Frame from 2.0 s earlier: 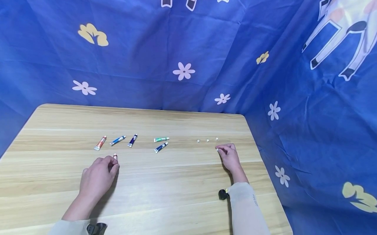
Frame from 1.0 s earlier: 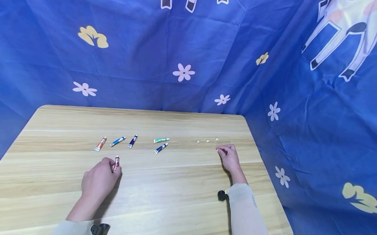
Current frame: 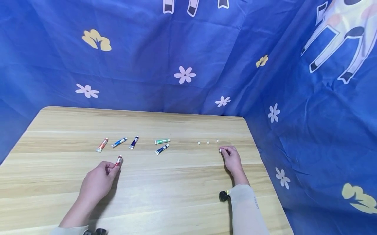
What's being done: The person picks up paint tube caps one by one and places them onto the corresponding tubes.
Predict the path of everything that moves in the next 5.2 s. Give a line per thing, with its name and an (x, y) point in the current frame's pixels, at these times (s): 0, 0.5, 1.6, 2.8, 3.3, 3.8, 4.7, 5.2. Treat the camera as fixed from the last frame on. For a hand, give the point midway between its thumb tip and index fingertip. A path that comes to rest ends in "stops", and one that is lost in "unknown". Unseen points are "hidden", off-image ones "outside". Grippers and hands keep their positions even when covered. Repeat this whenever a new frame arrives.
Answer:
red paint tube: (118, 161) (117, 163) (115, 158) (120, 158) (124, 159) (127, 160) (141, 162) (147, 163)
small white cap: (220, 150) (224, 148) (236, 148) (231, 148) (224, 148) (217, 149) (199, 151) (187, 156)
left hand: (105, 168) (104, 170) (101, 164) (105, 165) (108, 164) (110, 164) (124, 166) (130, 167)
right hand: (211, 149) (215, 147) (227, 147) (222, 147) (215, 148) (208, 149) (189, 152) (178, 157)

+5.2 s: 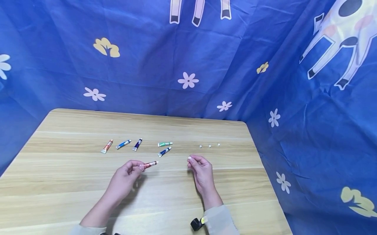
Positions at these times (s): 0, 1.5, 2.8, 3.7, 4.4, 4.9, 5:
red paint tube: (150, 164) (160, 170) stops
small white cap: (189, 158) (170, 168) (168, 169) (170, 172) stops
left hand: (133, 167) (144, 172) stops
right hand: (180, 159) (159, 168) (158, 169) (160, 172) (163, 169) (161, 172) (161, 173)

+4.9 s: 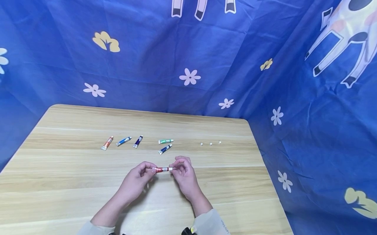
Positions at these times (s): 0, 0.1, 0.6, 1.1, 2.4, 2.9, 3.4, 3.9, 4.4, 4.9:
left hand: (146, 171) (146, 171) (147, 172) (146, 171) (146, 171) (147, 171) (148, 176) (149, 180) (149, 178) (152, 177)

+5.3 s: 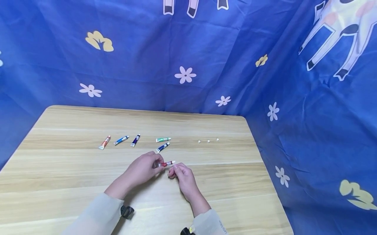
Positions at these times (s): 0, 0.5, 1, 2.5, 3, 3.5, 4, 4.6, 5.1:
left hand: (153, 168) (151, 162) (150, 161) (94, 145) (94, 144) (93, 146) (91, 148) stops
right hand: (161, 170) (160, 171) (160, 171) (169, 164) (184, 157) (204, 146) (213, 142) (213, 140) (212, 139)

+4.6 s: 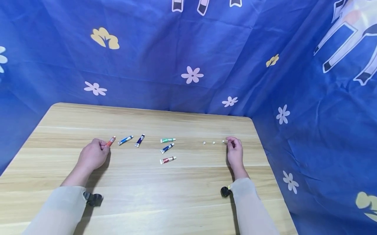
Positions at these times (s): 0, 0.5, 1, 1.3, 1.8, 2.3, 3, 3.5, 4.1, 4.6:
orange paint tube: (110, 142) (111, 143) (111, 142) (111, 143) (111, 143) (109, 143) (103, 138) (99, 141) (102, 142) (114, 146)
small white cap: (223, 141) (223, 141) (223, 140) (223, 141) (224, 142) (228, 140) (235, 139) (241, 141) (240, 147) (235, 147)
left hand: (94, 147) (94, 147) (95, 146) (95, 147) (95, 148) (94, 147) (87, 143) (85, 147) (89, 150) (100, 155)
right hand: (218, 141) (217, 140) (214, 140) (213, 141) (214, 141) (219, 140) (225, 139) (231, 141) (232, 145) (227, 146)

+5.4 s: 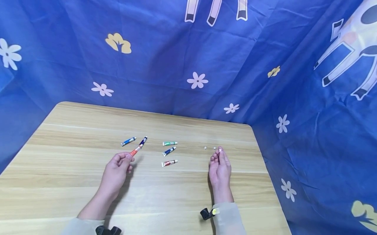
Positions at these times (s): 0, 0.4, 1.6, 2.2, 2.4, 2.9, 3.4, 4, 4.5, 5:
orange paint tube: (135, 151) (147, 155) (163, 165) (165, 166) (165, 167) (164, 166) (165, 167) (167, 169) stops
small white cap: (220, 149) (213, 150) (180, 162) (175, 165) (174, 165) (173, 165) (174, 166) (175, 169) stops
left hand: (121, 157) (131, 160) (146, 168) (149, 170) stops
right hand: (212, 149) (202, 149) (169, 162) (164, 165) (163, 165) (163, 165) (164, 166) stops

